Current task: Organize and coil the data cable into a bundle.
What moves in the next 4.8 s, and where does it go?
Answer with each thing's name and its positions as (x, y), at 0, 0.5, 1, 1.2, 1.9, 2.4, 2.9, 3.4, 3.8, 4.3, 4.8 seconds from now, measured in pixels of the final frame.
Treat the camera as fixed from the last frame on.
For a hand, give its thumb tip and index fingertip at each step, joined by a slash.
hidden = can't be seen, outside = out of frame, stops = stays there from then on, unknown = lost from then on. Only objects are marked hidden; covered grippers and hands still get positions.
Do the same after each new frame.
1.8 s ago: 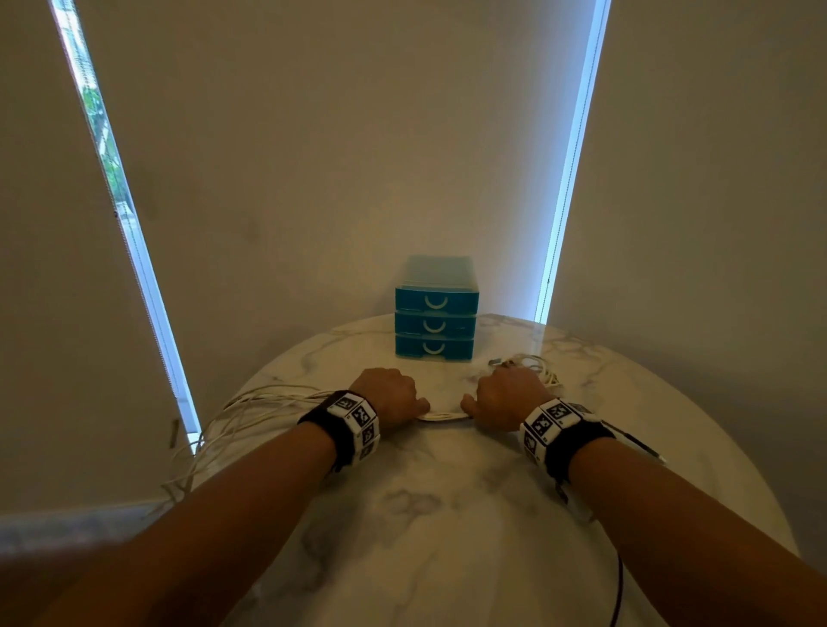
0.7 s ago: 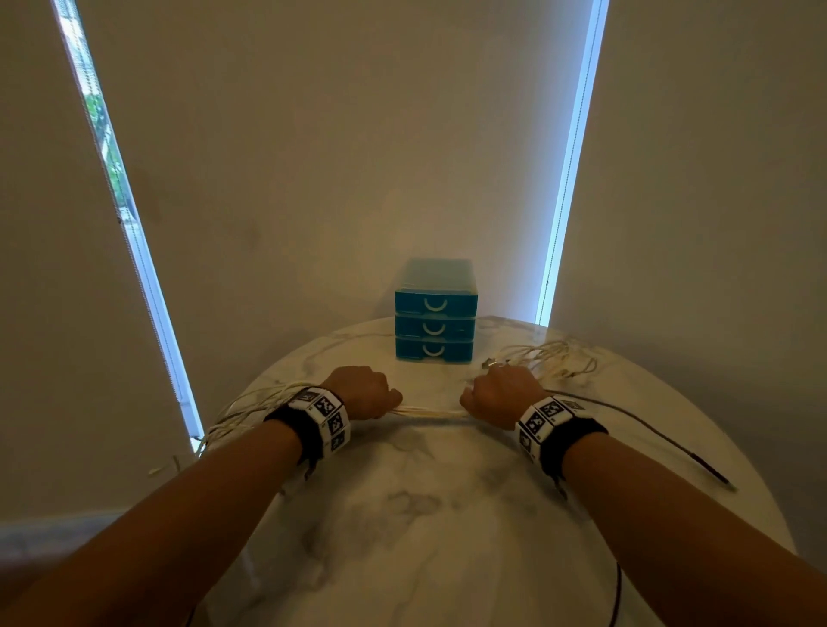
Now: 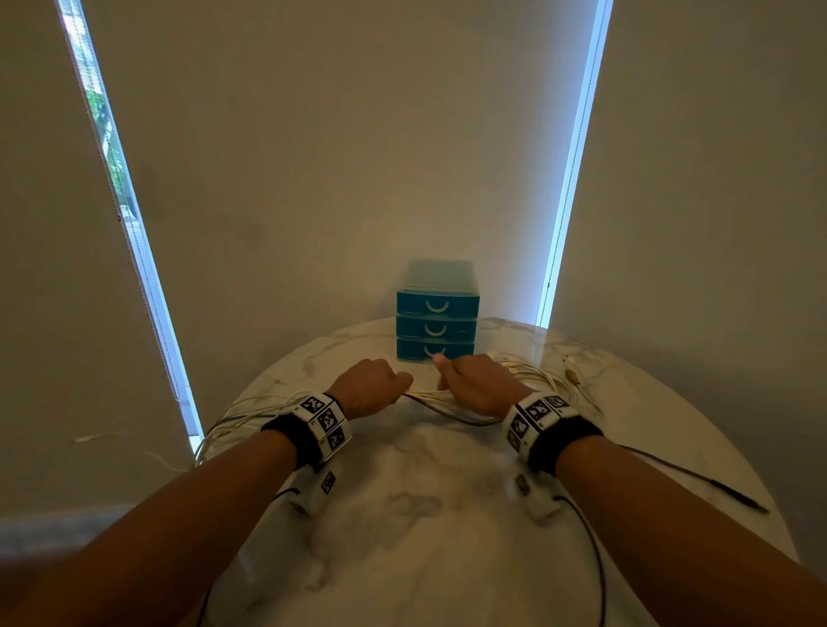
bundle of white and dark data cables: (435, 405) (406, 380) (403, 402) (411, 411) (373, 367) (390, 343) (418, 358) (423, 355) (442, 341) (437, 339) (434, 343)
left hand: (406, 375)/(387, 398) (415, 357)/(387, 393) (373, 378)/(348, 404) (382, 375)/(360, 403) (363, 355)/(336, 384) (341, 329)/(316, 373) (320, 360)/(277, 390) (328, 363)/(320, 333) (382, 383)/(378, 357) (334, 310)/(337, 298) (320, 357)/(295, 382)
right hand: (439, 360)/(445, 388) (409, 352)/(425, 380) (440, 381)/(455, 391) (434, 395)/(452, 401) (389, 347)/(404, 373) (439, 316)/(464, 345) (467, 322)/(484, 352) (472, 317)/(490, 348) (497, 304)/(514, 330) (500, 308)/(515, 341) (510, 308)/(521, 336)

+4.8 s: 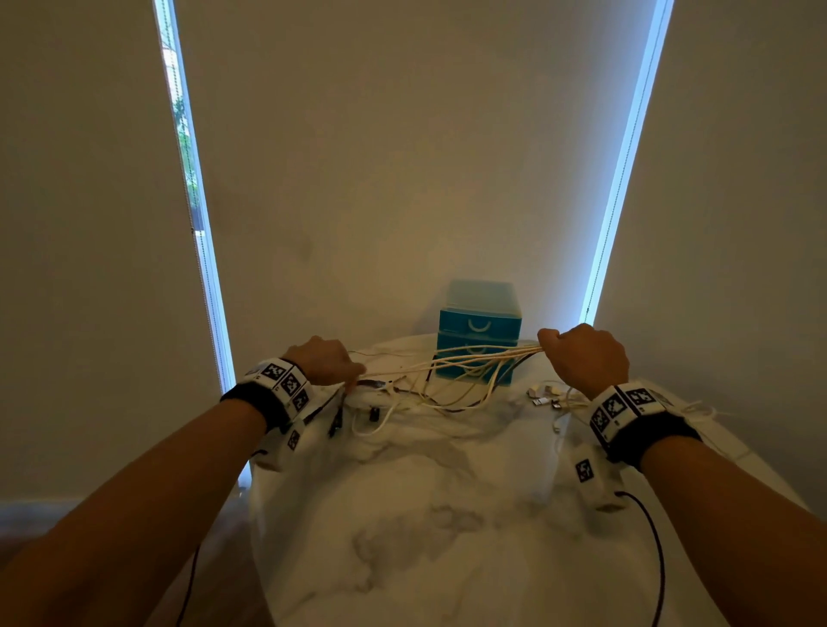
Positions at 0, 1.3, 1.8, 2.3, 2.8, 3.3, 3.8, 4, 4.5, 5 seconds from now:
bundle of white and dark data cables: (478, 362) (488, 370) (485, 374) (515, 358) (491, 357) (471, 343) (458, 325) (446, 360) (430, 322) (440, 364)
left hand: (368, 368)/(344, 390) (390, 371)/(342, 381) (351, 383)/(343, 379) (542, 402)/(522, 344) (476, 322)/(451, 355) (408, 298)/(385, 332) (372, 267)/(355, 306) (355, 291)/(338, 327) (326, 271)/(319, 307) (357, 342)/(328, 373)
right hand: (555, 332)/(566, 360) (558, 340)/(571, 371) (557, 343)/(569, 375) (535, 336)/(544, 362) (507, 351)/(514, 382) (532, 344)/(542, 364) (541, 328)/(547, 363) (520, 377)/(546, 404) (530, 349)/(538, 367) (521, 340)/(528, 371)

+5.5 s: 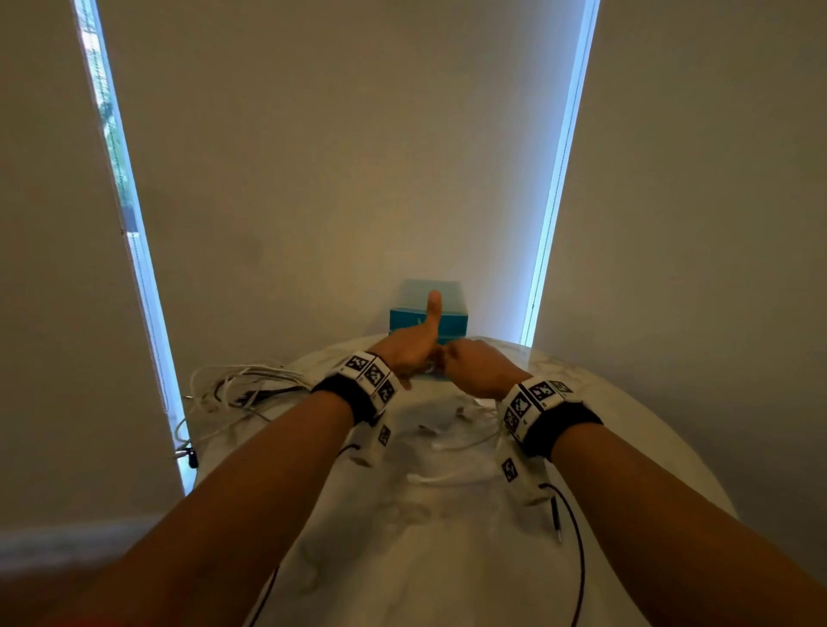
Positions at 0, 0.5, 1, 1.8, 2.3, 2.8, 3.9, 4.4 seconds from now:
bundle of white and dark data cables: (291, 381) (409, 309) (391, 373) (452, 363) (452, 391) (454, 386) (472, 356) (465, 390)
left hand: (444, 293)/(445, 369) (359, 242)/(340, 275) (372, 370)/(353, 398) (450, 335)/(446, 382) (444, 355)/(442, 391) (437, 350)/(436, 385) (459, 340)/(454, 378) (485, 351)/(475, 352)
right hand: (434, 355)/(432, 373) (449, 365)/(484, 382) (484, 351)/(452, 367) (494, 351)/(472, 373) (458, 398)/(433, 415) (459, 364)/(443, 392) (491, 347)/(460, 365) (480, 358)/(481, 384)

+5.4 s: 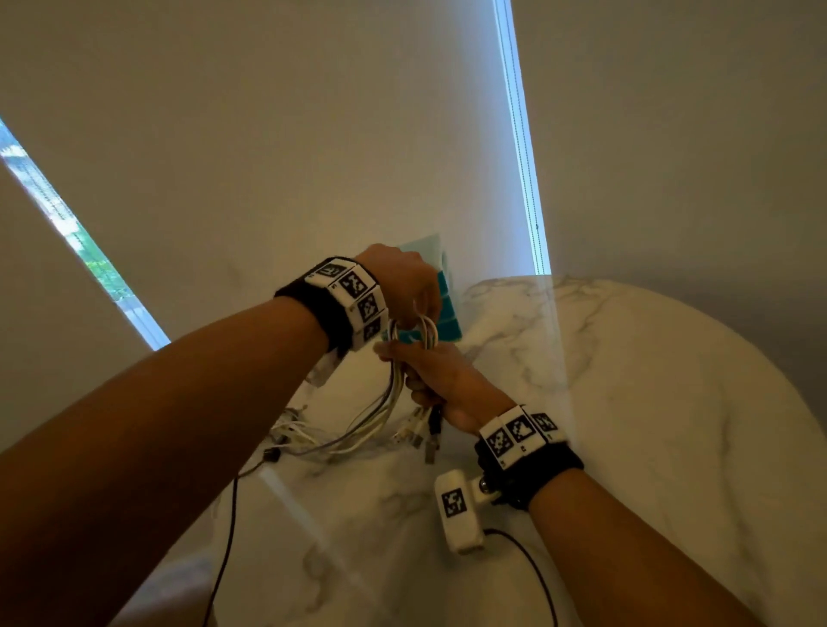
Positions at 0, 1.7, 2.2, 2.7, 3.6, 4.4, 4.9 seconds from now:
bundle of white and dark data cables: (398, 381) (405, 417) (462, 390) (458, 383) (485, 390) (416, 392) (425, 385)
left hand: (418, 325)/(434, 316) (468, 319)/(478, 325) (463, 384)/(447, 371) (461, 404)/(450, 419) (442, 378)/(417, 410) (431, 343)/(417, 368) (415, 371)/(442, 358)
right hand: (381, 349)/(387, 359) (422, 352)/(407, 357) (460, 338)/(466, 355) (475, 317)/(480, 350) (492, 288)/(495, 333) (378, 407)/(414, 408) (414, 407)/(426, 399)

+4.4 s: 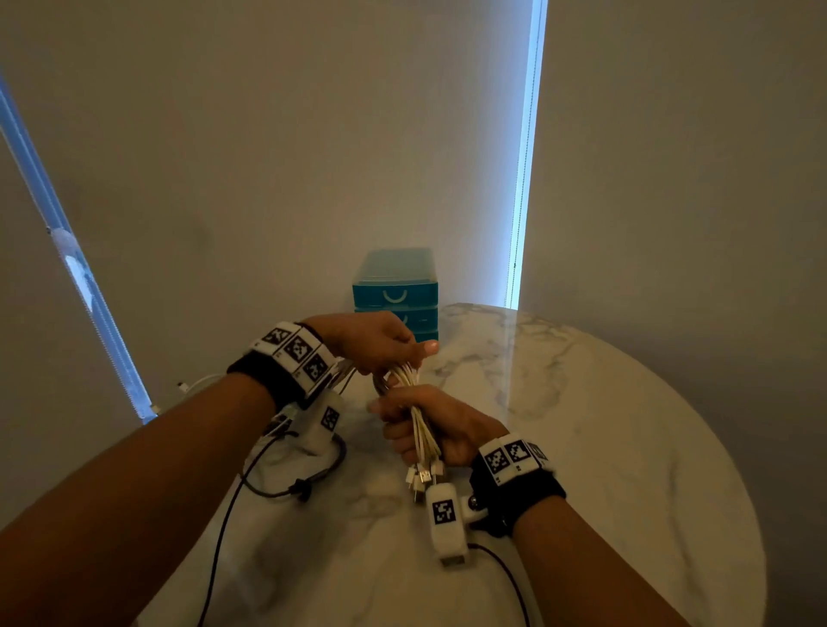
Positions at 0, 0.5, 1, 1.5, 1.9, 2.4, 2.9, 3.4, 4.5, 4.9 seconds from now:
bundle of white and dark data cables: (411, 394) (417, 390) (420, 392) (413, 382) (417, 389) (426, 396) (417, 397) (418, 380) (441, 381) (436, 385)
left hand: (439, 349)/(411, 372) (409, 374)/(438, 367) (418, 362)/(424, 355) (424, 357)/(453, 341) (427, 335)/(422, 335) (425, 353)/(413, 355) (410, 362)/(397, 369) (403, 311)/(398, 339) (465, 319)/(465, 345) (469, 329)/(491, 315)
right hand: (370, 403)/(406, 410) (403, 410)/(417, 404) (404, 402)/(419, 398) (392, 409)/(386, 379) (379, 402)/(374, 373) (387, 358)/(379, 411) (411, 337)/(408, 408) (438, 328)/(409, 393) (451, 330)/(442, 359) (438, 346)/(442, 361)

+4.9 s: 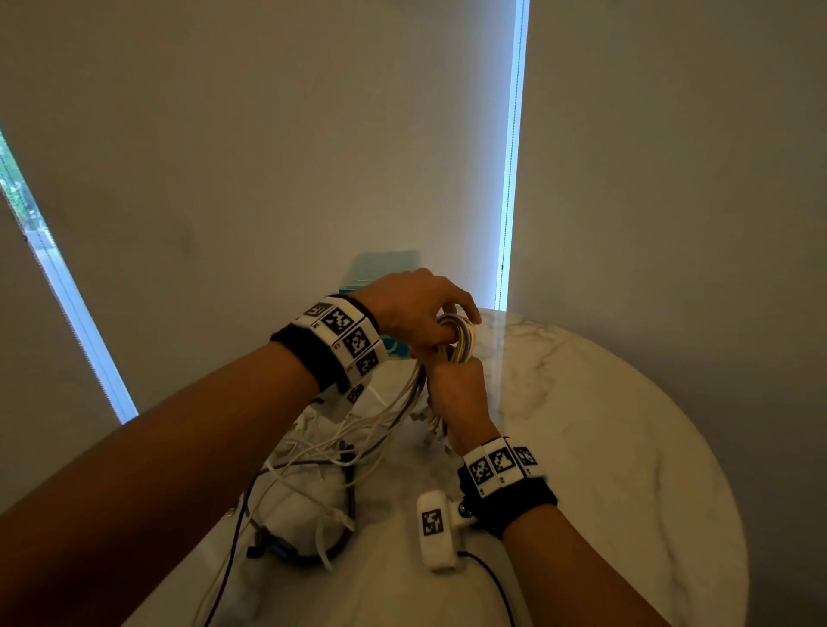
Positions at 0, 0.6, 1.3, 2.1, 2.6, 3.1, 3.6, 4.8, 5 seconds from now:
bundle of white and dark data cables: (421, 388) (415, 387) (435, 389) (471, 397) (497, 377) (499, 380) (499, 376) (478, 365) (482, 368)
left hand: (454, 331)/(475, 316) (443, 304)/(458, 305) (461, 355)/(445, 317) (415, 346)/(406, 358) (355, 333)/(341, 345) (300, 350)/(293, 339) (505, 439)/(493, 327) (369, 338)/(337, 401) (356, 381)/(321, 390)
right hand: (423, 348)/(427, 364) (397, 349)/(405, 370) (448, 334)/(436, 343) (495, 333)/(484, 337) (553, 329)/(546, 335) (570, 332)/(563, 341) (532, 313)/(519, 322) (535, 310)/(523, 319) (539, 316)/(528, 325)

